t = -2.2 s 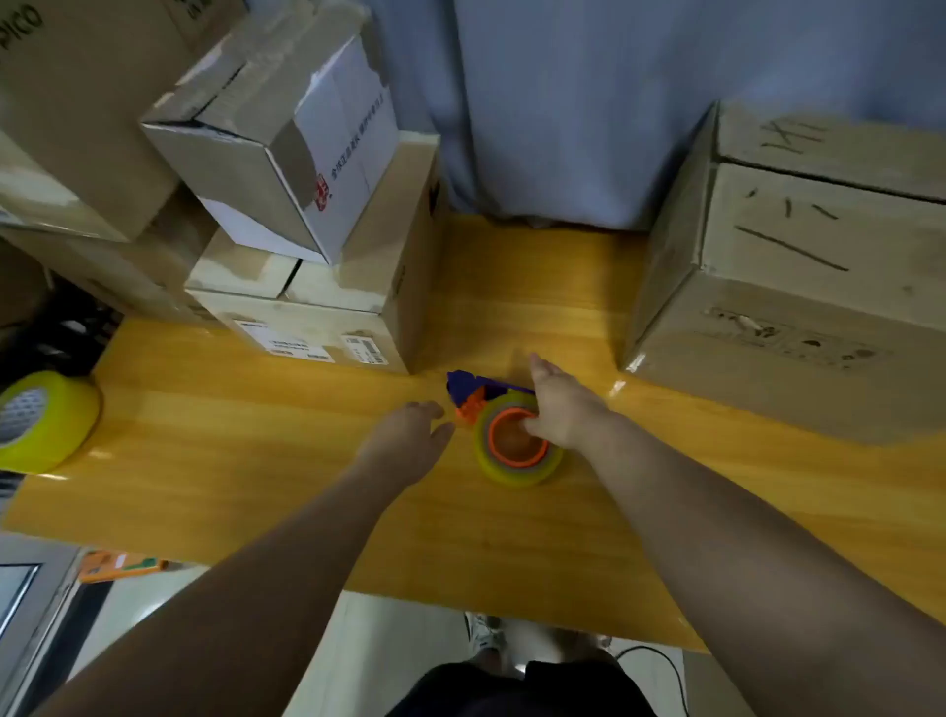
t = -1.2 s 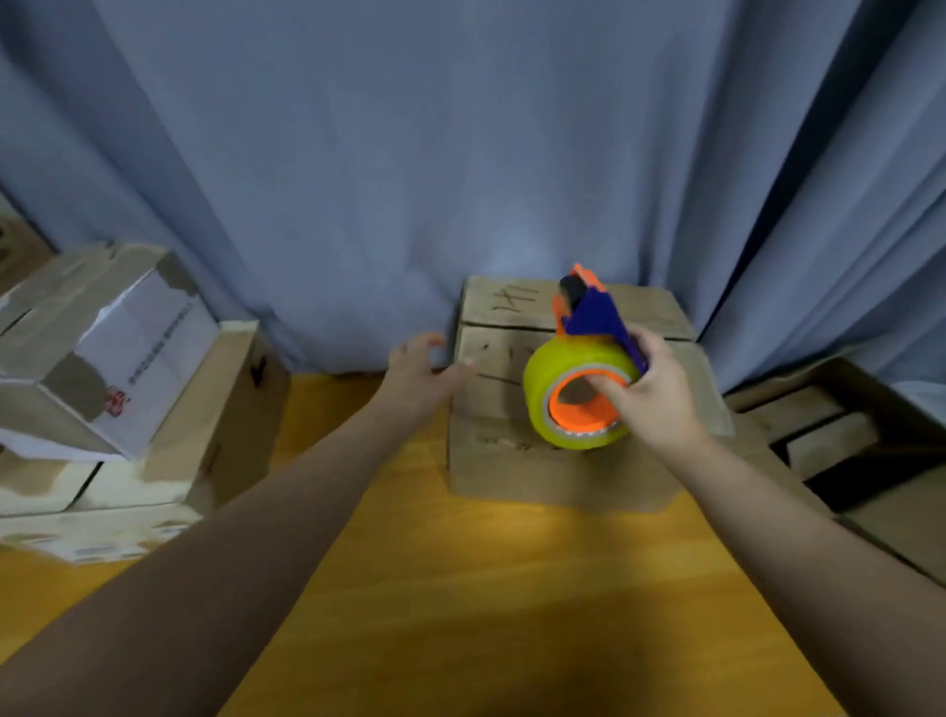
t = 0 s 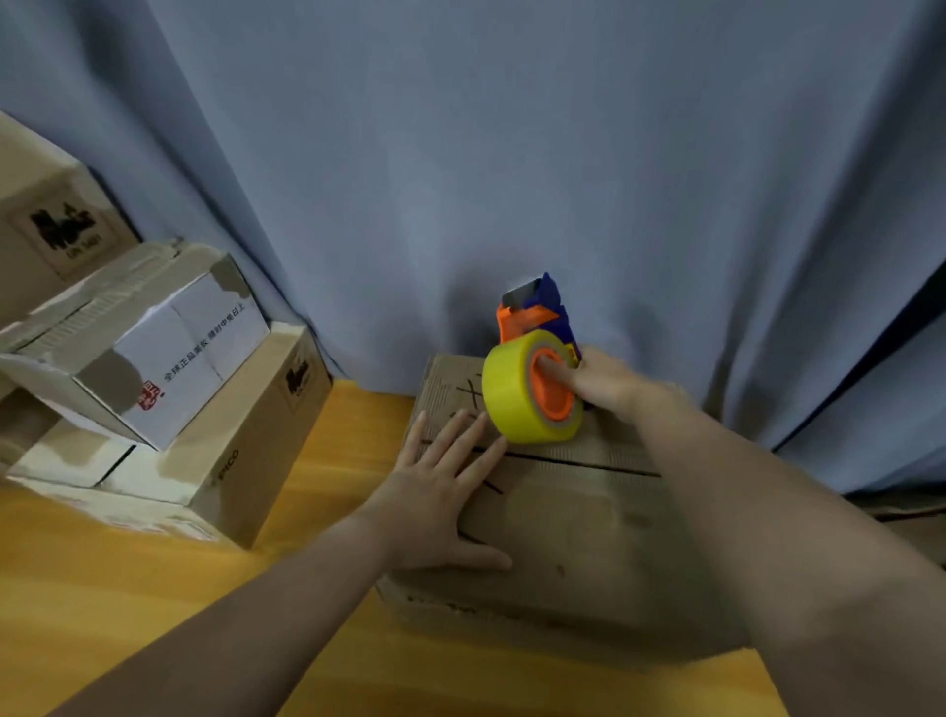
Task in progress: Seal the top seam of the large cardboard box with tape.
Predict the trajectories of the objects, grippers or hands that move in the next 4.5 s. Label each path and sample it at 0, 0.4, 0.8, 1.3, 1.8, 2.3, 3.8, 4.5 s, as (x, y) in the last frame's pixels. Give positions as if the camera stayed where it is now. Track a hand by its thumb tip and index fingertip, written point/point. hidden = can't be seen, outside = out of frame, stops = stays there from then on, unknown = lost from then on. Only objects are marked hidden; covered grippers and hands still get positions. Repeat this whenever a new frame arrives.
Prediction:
blue and orange tape dispenser with yellow roll: (534, 365) (545, 384) (576, 421) (567, 426) (554, 410) (590, 452) (569, 455) (597, 440)
large cardboard box with black marker writing: (569, 514) (565, 519) (556, 529) (556, 529) (556, 529) (556, 529) (556, 529) (563, 524)
left hand: (511, 560)/(506, 431) (514, 528)/(490, 419) (477, 404)/(480, 402) (509, 376)/(506, 398) (428, 339)/(412, 365) (367, 394)/(335, 425) (416, 400)/(431, 424) (489, 507)/(463, 401)
right hand: (526, 346)/(531, 374) (542, 386)/(544, 367) (584, 438)/(595, 374) (561, 446)/(587, 367) (528, 423)/(518, 326) (548, 460)/(523, 389) (528, 450)/(508, 399) (527, 427)/(525, 356)

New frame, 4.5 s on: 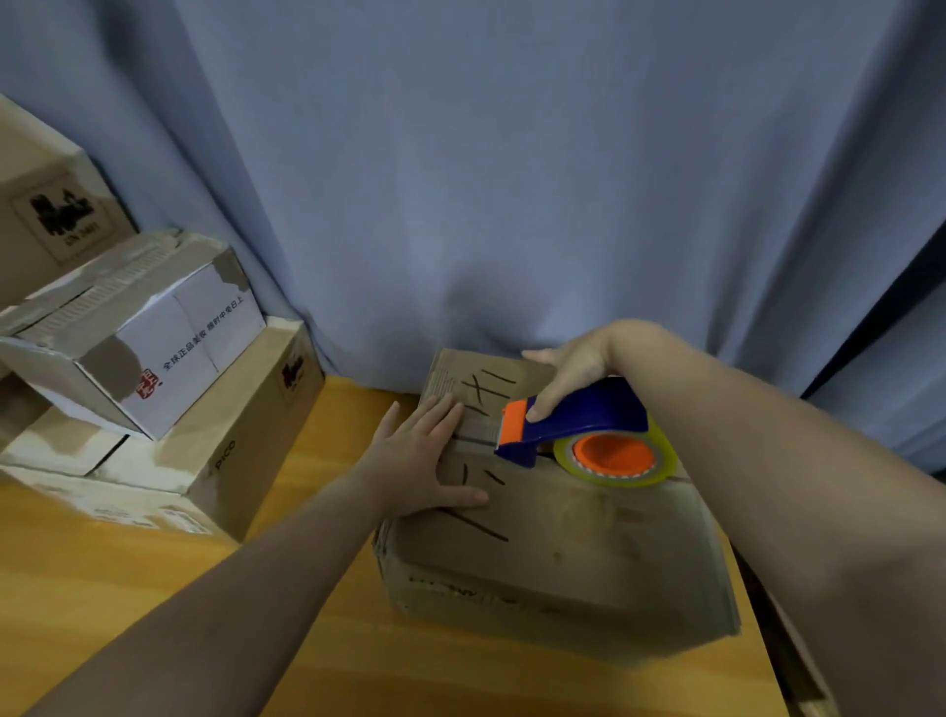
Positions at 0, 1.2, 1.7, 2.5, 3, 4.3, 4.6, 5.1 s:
blue and orange tape dispenser with yellow roll: (591, 432) (604, 446) (696, 480) (724, 498) (569, 461) (646, 484) (665, 486) (819, 540)
large cardboard box with black marker writing: (559, 510) (568, 516) (560, 516) (557, 516) (426, 490) (416, 482) (417, 487) (426, 490)
left hand: (489, 494)/(463, 394) (512, 493)/(473, 409) (511, 496)/(470, 409) (554, 495)/(499, 413) (450, 479)/(418, 399) (548, 498)/(501, 419) (548, 500)/(501, 420) (574, 493)/(515, 418)
right hand: (527, 418)/(523, 352) (518, 425)/(488, 386) (624, 460)/(568, 424) (654, 466)/(601, 437) (515, 449)/(481, 409) (596, 457)/(548, 428) (593, 462)/(549, 418) (724, 501)/(679, 444)

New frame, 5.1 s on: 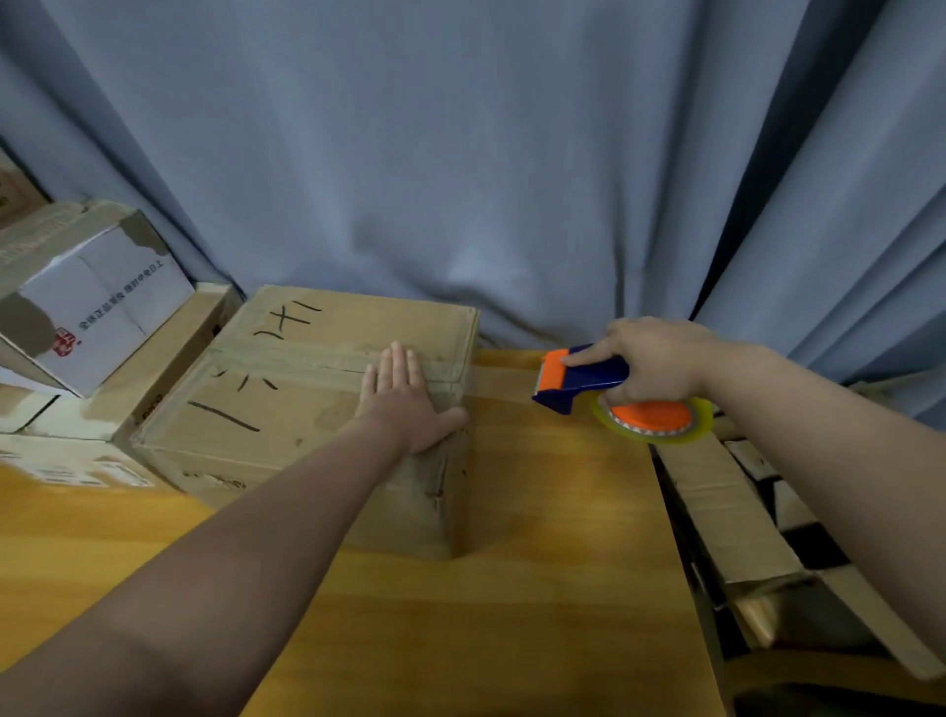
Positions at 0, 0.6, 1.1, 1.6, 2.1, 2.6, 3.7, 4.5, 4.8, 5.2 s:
blue and orange tape dispenser with yellow roll: (628, 399) (607, 410) (602, 412) (613, 486) (561, 537) (549, 555) stops
large cardboard box with black marker writing: (318, 409) (315, 407) (313, 405) (322, 402) (371, 396) (362, 401) (366, 399) (371, 443) (401, 408) (402, 395)
left hand: (466, 407)/(414, 346) (463, 399)/(463, 347) (472, 386)/(461, 340) (470, 390)/(466, 342) (471, 437)/(484, 384) (464, 449)/(478, 392) (466, 418)/(461, 369) (436, 532)/(430, 470) (437, 504)/(447, 408) (436, 469)/(444, 388)
right hand: (588, 394)/(551, 349) (573, 395)/(539, 389) (568, 399)/(538, 399) (577, 464)/(583, 463) (573, 509)/(573, 516) (466, 397)/(461, 429) (470, 463)/(490, 450) (452, 408)/(484, 374) (526, 399)/(536, 380) (554, 554)/(573, 500)

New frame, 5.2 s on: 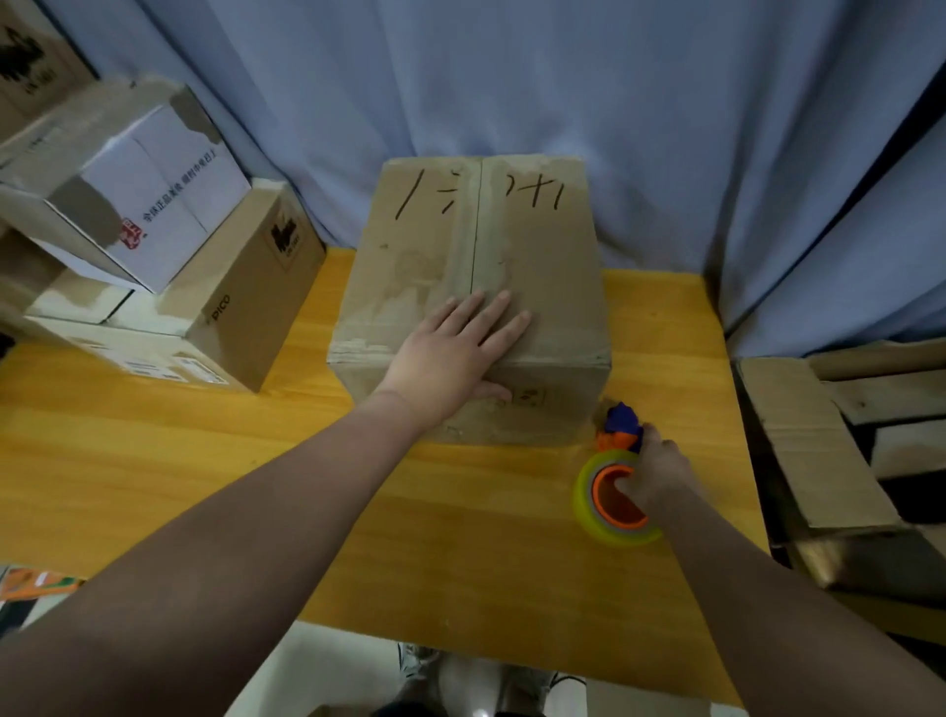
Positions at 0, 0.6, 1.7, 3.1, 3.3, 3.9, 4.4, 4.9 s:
blue and orange tape dispenser with yellow roll: (621, 479) (563, 471) (254, 473) (303, 387) (302, 387) (305, 391) (313, 393) (318, 384)
left hand: (511, 386)/(526, 299) (475, 354)/(471, 384) (255, 369)/(259, 383) (282, 337)/(242, 362) (309, 351)/(271, 382) (319, 367)/(291, 371) (319, 361)/(329, 343) (350, 383)/(360, 301)
right hand: (622, 481)/(646, 429) (587, 453)/(650, 399) (329, 451)/(335, 342) (360, 372)/(347, 323) (359, 370)/(340, 319) stops

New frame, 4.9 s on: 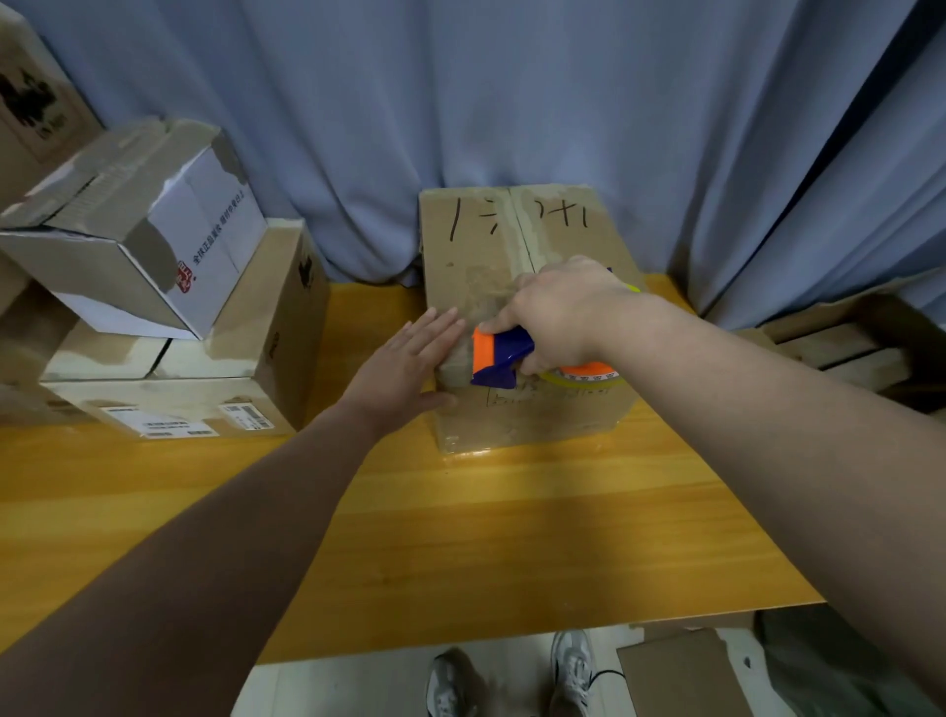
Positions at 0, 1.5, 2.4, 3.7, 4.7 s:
blue and orange tape dispenser with yellow roll: (556, 359) (705, 358) (766, 367) (865, 363) (746, 413)
large cardboard box with black marker writing: (523, 315) (577, 318) (573, 325) (526, 326) (516, 312)
left hand: (453, 391)/(460, 312) (553, 382)/(544, 318) (607, 409)/(588, 325) (564, 408)/(560, 323) (589, 372)/(563, 339)
right hand: (509, 362)/(471, 320) (632, 354)/(595, 326) (674, 361)/(623, 320) (749, 358)/(696, 301) (696, 408)/(676, 398)

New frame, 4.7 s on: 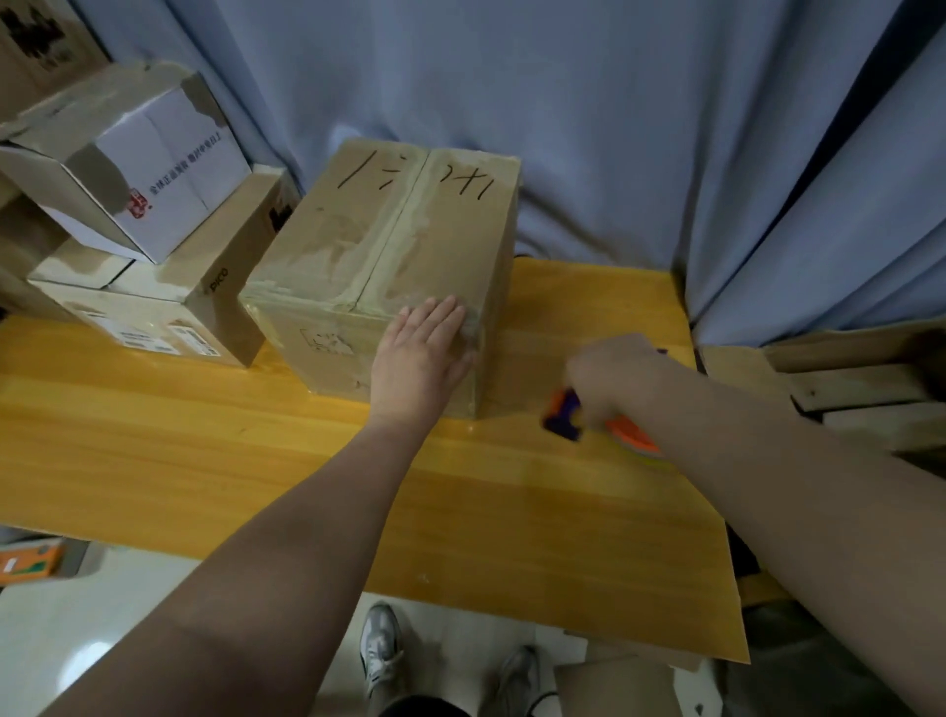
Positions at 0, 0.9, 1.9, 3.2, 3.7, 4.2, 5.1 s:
blue and orange tape dispenser with yellow roll: (612, 421) (536, 459) stops
left hand: (469, 350)/(455, 312) (489, 364)/(457, 314) (392, 348)/(399, 287) (414, 356)/(441, 307) (352, 349)/(356, 290) (262, 309)/(286, 285) (367, 288)/(390, 246)
right hand: (586, 410)/(575, 397) (481, 381)/(505, 313) (480, 370)/(493, 345) (458, 337)/(457, 289) (454, 334)/(462, 306) (276, 301)/(304, 255) (382, 278)/(397, 255)

